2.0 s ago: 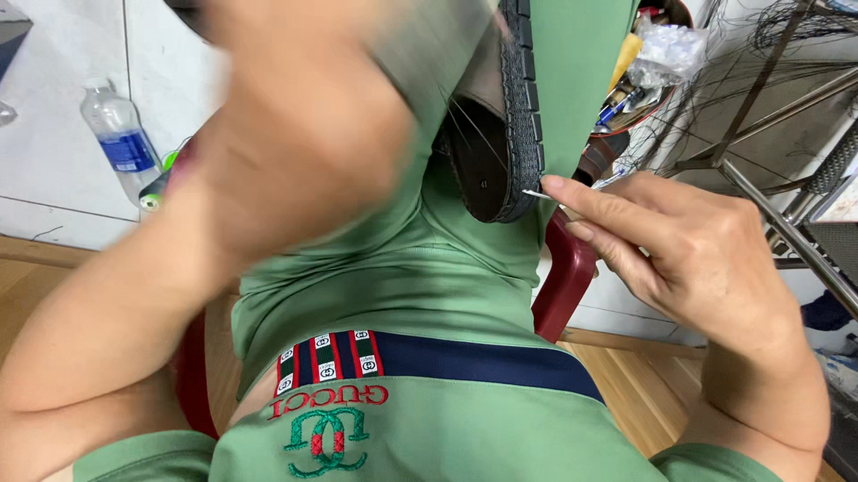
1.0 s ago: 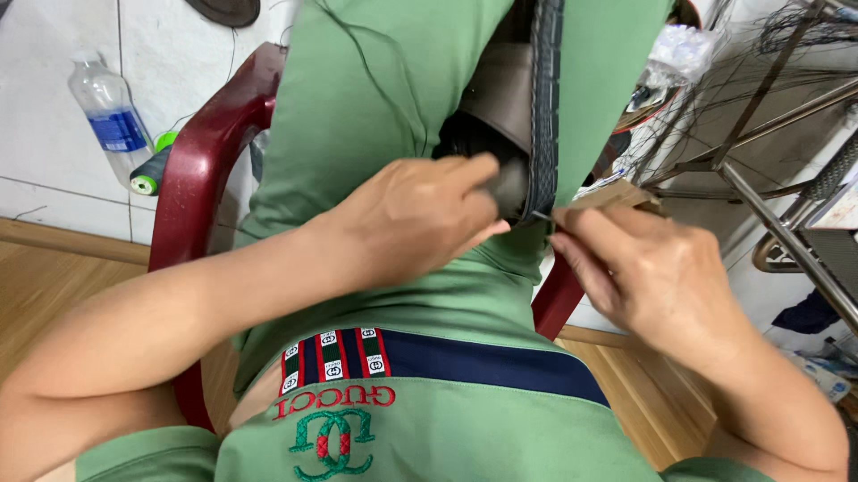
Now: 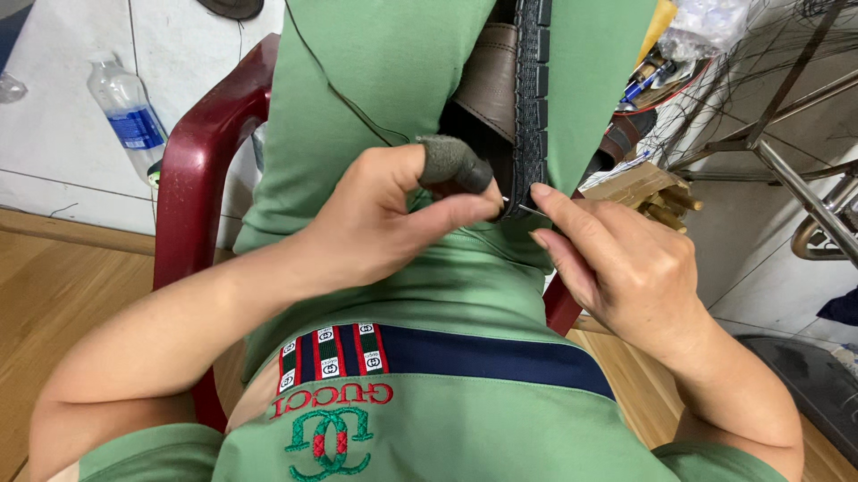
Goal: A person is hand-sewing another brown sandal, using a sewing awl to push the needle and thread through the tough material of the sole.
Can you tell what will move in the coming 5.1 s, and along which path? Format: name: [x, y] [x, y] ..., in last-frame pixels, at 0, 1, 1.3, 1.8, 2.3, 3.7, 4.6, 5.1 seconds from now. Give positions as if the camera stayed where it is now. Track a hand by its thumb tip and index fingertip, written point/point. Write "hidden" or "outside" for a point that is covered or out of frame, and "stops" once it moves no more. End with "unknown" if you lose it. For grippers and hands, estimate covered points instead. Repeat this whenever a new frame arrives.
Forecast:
sewing awl with brass collar: [558, 222] [545, 212] [551, 221] [563, 247] [607, 240] [613, 186] [575, 210] [570, 204]
black sewing thread: [362, 118] [356, 152] [353, 153] [362, 117] [312, 106] [544, 203] [347, 85] [349, 116]
left hand: [494, 215]/[491, 214] [490, 208]/[483, 173] [498, 222]/[494, 186] [430, 187]/[434, 204] [449, 185]/[425, 202] [526, 1]/[533, 33] [496, 234]/[460, 185] [516, 214]/[487, 188]
right hand: [547, 232]/[545, 197] [545, 226]/[538, 192] [543, 232]/[539, 195] [540, 249]/[533, 236] [547, 252]/[546, 217] [548, 203]/[552, 215] [596, 225]/[554, 191] [573, 224]/[572, 205]

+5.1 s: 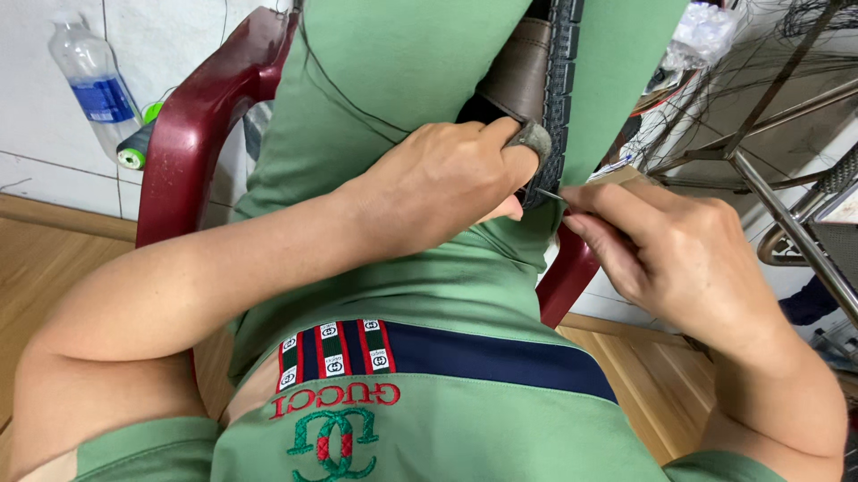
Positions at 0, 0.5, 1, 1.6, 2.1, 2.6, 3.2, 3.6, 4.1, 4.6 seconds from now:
sewing awl with brass collar: [574, 206] [581, 211] [571, 220] [553, 223] [599, 255] [578, 245] [560, 231] [705, 186] [613, 205] [659, 178]
black sewing thread: [351, 104] [343, 129] [333, 152] [329, 159] [323, 149] [305, 142] [298, 126] [575, 203] [544, 182] [566, 213]
left hand: [516, 213]/[490, 186] [497, 270]/[465, 238] [493, 240]/[465, 234] [495, 222]/[476, 204] [472, 210]/[471, 217] [450, 197]/[436, 224] [433, 181]/[408, 199] [477, 213]/[422, 208] [536, 186]/[546, 205] unknown
right hand: [576, 226]/[575, 207] [574, 229]/[574, 199] [562, 228]/[561, 195] [550, 232]/[541, 198] [571, 265]/[566, 265] [532, 264]/[548, 263] [512, 204]/[501, 191] [657, 187]/[652, 198] [550, 224]/[553, 224] [590, 195]/[586, 193]

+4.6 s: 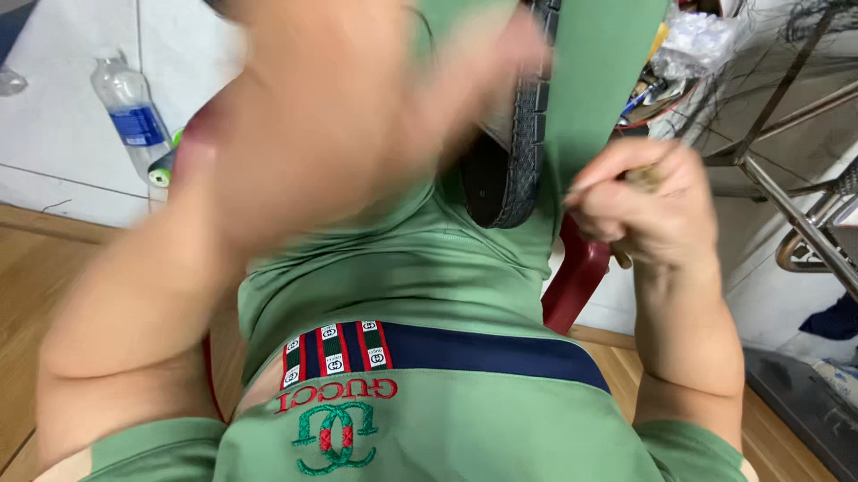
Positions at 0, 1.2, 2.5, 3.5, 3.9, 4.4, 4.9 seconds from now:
brown sandal with black sole: [516, 127] [516, 127] [486, 140] [476, 141] stops
sewing awl with brass collar: [643, 177] [556, 211] [516, 251] [515, 268] [553, 287] [515, 267] [549, 249]
black sewing thread: [556, 214] hidden [306, 193] [305, 195] [299, 184] [363, 181] [497, 248]
right hand: [579, 196]/[574, 194] [514, 224]/[524, 163] [508, 263]/[512, 247] [511, 276]/[491, 257] [534, 308]/[522, 263] [477, 257]/[475, 247] [508, 284]/[514, 258]

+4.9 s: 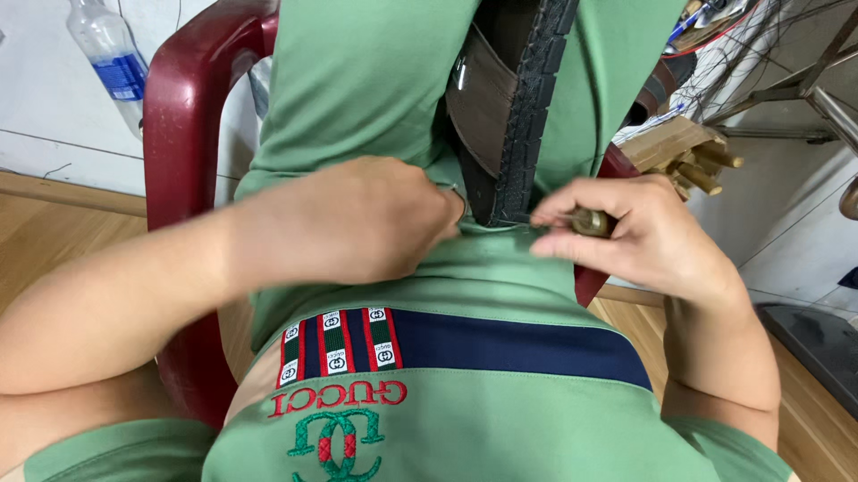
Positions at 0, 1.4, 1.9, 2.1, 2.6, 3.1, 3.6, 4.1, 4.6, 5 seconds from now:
brown sandal with black sole: [507, 94] [518, 87] [525, 80] [519, 86] [509, 91] stops
sewing awl with brass collar: [587, 222] [559, 222] [559, 209] [562, 214] [551, 219] [579, 239] [607, 224] [592, 234] [603, 238] [719, 187]
black sewing thread: [526, 221] [396, 64] [408, 71] [389, 74] [353, 114] [351, 112] [340, 95] [352, 106] [534, 228] [576, 178]
left hand: [437, 233]/[439, 239] [501, 225]/[440, 207] [510, 216]/[477, 193] [488, 225]/[440, 213] [487, 215]/[446, 210] [456, 200]/[440, 218] [459, 195]/[422, 208] [476, 222]/[441, 214] [486, 272]/[434, 259] [466, 190]/[425, 199]
right hand: [536, 262]/[544, 232] [584, 231]/[540, 193] [555, 230]/[560, 210] [552, 228]/[562, 213] [541, 230]/[540, 194] [546, 253]/[534, 244] [581, 244]/[586, 225] [573, 246]/[591, 242] [580, 255]/[575, 245] [705, 201]/[689, 141]

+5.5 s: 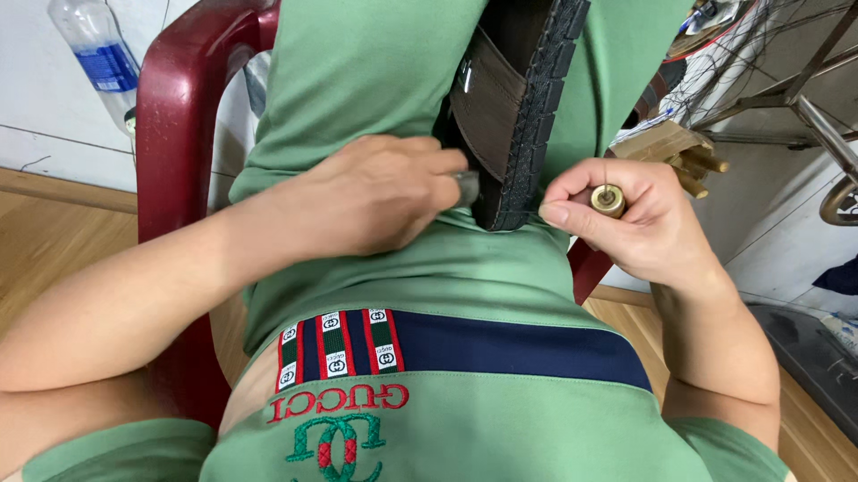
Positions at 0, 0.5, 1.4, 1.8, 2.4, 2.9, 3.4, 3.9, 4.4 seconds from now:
brown sandal with black sole: [512, 96] [512, 96] [546, 91] [544, 90] [523, 90] stops
sewing awl with brass collar: [607, 198] [636, 202] [575, 214] [573, 202] [574, 205] [564, 218] [597, 265] [614, 229] [608, 232]
black sewing thread: [530, 212] [544, 199] [331, 89] [339, 85] [483, 204] [414, 147] [552, 234] [552, 219] [432, 131]
left hand: [431, 201]/[438, 208] [485, 208]/[433, 171] [507, 238]/[566, 50] [507, 231]/[570, 45] [494, 235]/[500, 226] [494, 228]/[476, 218] [459, 207]/[450, 227] [473, 183]/[436, 214] [499, 238]/[454, 233]
right hand: [547, 217]/[553, 221] [568, 226]/[570, 216] [616, 239]/[556, 191] [573, 218]/[563, 198] [562, 222]/[565, 194] [567, 230]/[556, 189] [586, 284]/[573, 278] [592, 238]/[605, 230] [589, 247]/[583, 231]

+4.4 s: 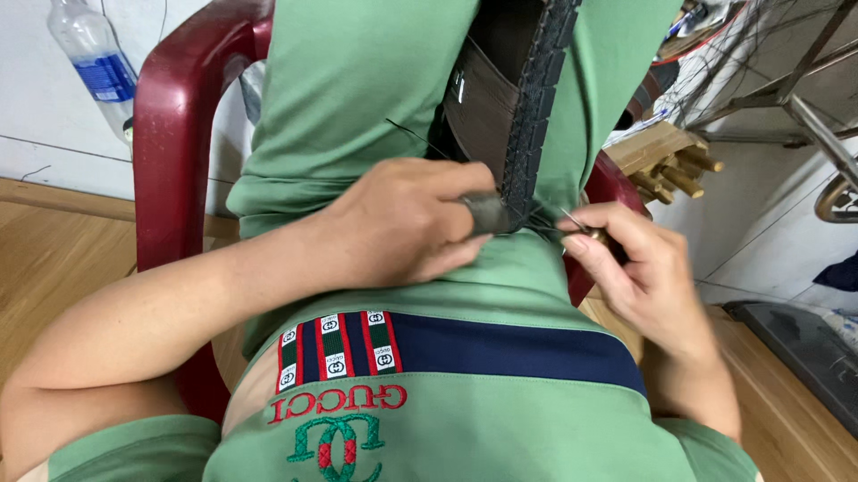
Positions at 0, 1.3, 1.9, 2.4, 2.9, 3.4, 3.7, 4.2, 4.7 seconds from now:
brown sandal with black sole: [504, 102] [504, 102] [504, 102] [514, 95] [519, 95] [522, 91] [517, 86] [517, 84] [505, 95]
sewing awl with brass collar: [595, 234] [590, 188] [585, 208] [562, 222] [565, 221] [562, 219] [554, 207] stops
black sewing thread: [422, 139] [516, 215] [478, 196] [425, 238] [433, 236] [446, 237] [446, 230] hidden hidden
left hand: [488, 242]/[445, 238] [449, 188]/[447, 205] [477, 244]/[478, 204] [503, 233]/[458, 190] [508, 236]/[467, 191] [506, 231]/[478, 190] [503, 225]/[478, 186] [502, 220]/[467, 187] [495, 223]/[480, 217]
right hand: [577, 249]/[572, 234] [525, 213]/[526, 219] [587, 232]/[569, 181] [575, 234]/[545, 200] [581, 236]/[547, 200] [584, 234]/[555, 201] [557, 228]/[552, 205] [547, 223]/[557, 213] [548, 224]/[554, 201]

